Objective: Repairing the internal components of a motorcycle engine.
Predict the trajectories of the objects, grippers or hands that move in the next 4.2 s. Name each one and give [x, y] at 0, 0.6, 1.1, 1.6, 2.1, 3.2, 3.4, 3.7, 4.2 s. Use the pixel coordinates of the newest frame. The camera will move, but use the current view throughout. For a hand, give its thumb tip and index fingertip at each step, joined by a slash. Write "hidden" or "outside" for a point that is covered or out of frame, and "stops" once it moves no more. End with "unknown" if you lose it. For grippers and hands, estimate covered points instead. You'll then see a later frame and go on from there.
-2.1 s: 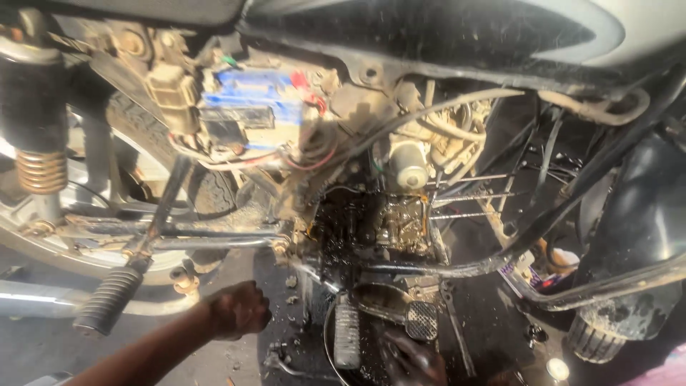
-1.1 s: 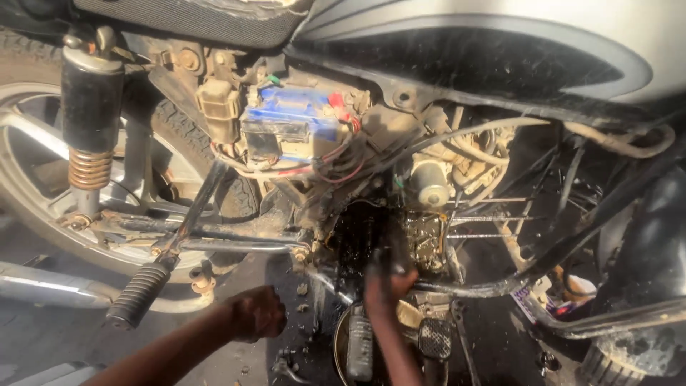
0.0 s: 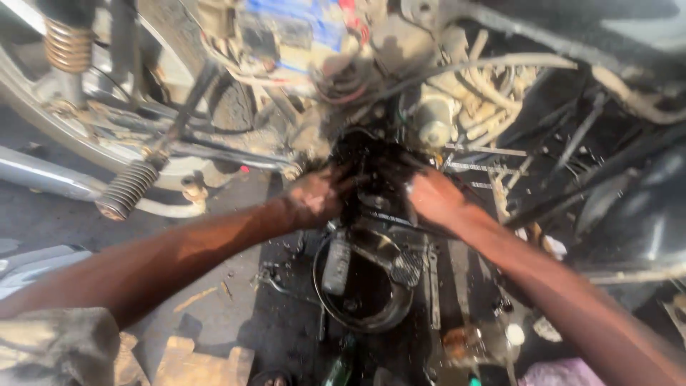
left hand: [335, 211]/[349, 200] [322, 172]/[330, 166] [312, 199]/[309, 193] [317, 203]/[313, 199] [323, 207]/[325, 200] [310, 152]/[332, 159] [310, 153]/[330, 160] [311, 151]/[326, 150] [318, 160]/[331, 166]
right hand: [406, 184]/[378, 164] [407, 175]/[402, 163] [420, 196]/[411, 183] [419, 180]/[414, 171] [454, 189]/[429, 180] [439, 175]/[433, 168] [455, 187]/[432, 163] [446, 178]/[441, 161] [413, 182]/[403, 164]

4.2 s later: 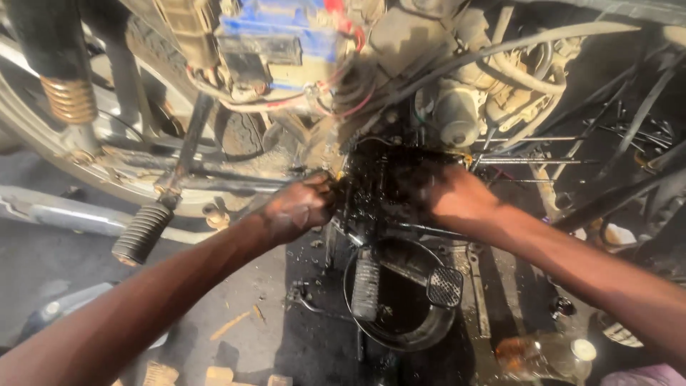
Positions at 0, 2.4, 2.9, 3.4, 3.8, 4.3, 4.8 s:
oily cleaning brush with thin dark handle: hidden hidden [421, 315] [462, 338] [371, 229] [375, 229] [384, 232]
left hand: [320, 187]/[335, 191] [320, 219]/[320, 219] [322, 225]/[308, 228] [309, 217]/[313, 209] [305, 234]/[316, 227] [307, 230]/[308, 222] [305, 226]/[316, 222]
right hand: [426, 203]/[413, 184] [433, 325]/[428, 322] [430, 337]/[439, 331] [496, 378]/[506, 355] [397, 240]/[397, 233] [404, 258]/[402, 253] [410, 260]/[409, 256]

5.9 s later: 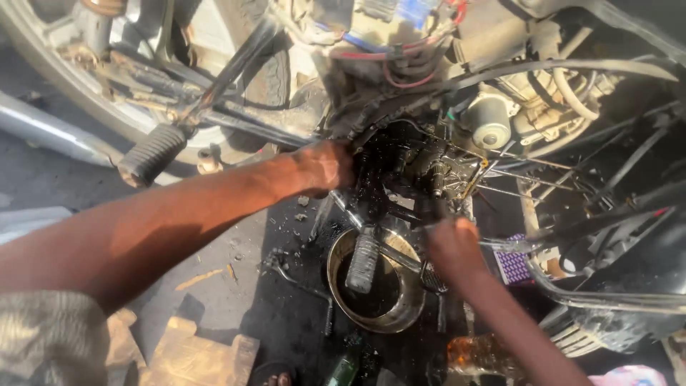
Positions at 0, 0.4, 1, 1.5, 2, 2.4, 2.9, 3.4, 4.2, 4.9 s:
oily cleaning brush with thin dark handle: [428, 205] [443, 221] [407, 307] [386, 301] [388, 300] [392, 315] [487, 295] [486, 196] [495, 230] [483, 208]
left hand: [330, 179]/[324, 171] [325, 178]/[321, 172] [320, 150]/[315, 153] [340, 178]/[331, 181] [335, 182]/[324, 178] [340, 182]/[336, 177] [327, 181]/[340, 168] [324, 185]/[319, 180] [337, 182]/[339, 185] [320, 181]/[327, 179]
right hand: [446, 240]/[444, 241] [465, 261]/[468, 262] [415, 322]/[420, 310] [390, 318]/[395, 312] [392, 307]/[398, 305] [398, 330]/[402, 325] [497, 318]/[492, 279] [490, 230]/[491, 190] [511, 263]/[515, 253] [488, 233]/[494, 234]

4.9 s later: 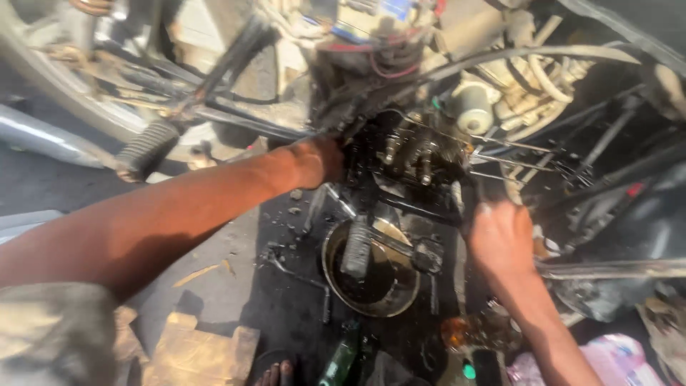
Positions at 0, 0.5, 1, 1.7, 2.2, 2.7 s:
oily cleaning brush with thin dark handle: [469, 194] [461, 205] [420, 243] [365, 294] stops
left hand: [312, 176]/[319, 174] [306, 179]/[314, 179] [304, 180]/[313, 178] [308, 170]/[312, 169] [316, 138]/[317, 136] [316, 174]/[311, 173]
right hand: [475, 218]/[481, 218] [463, 237]/[471, 234] [452, 337]/[455, 329] [467, 218]/[463, 189] [453, 176]/[459, 167] [452, 179]/[466, 173]

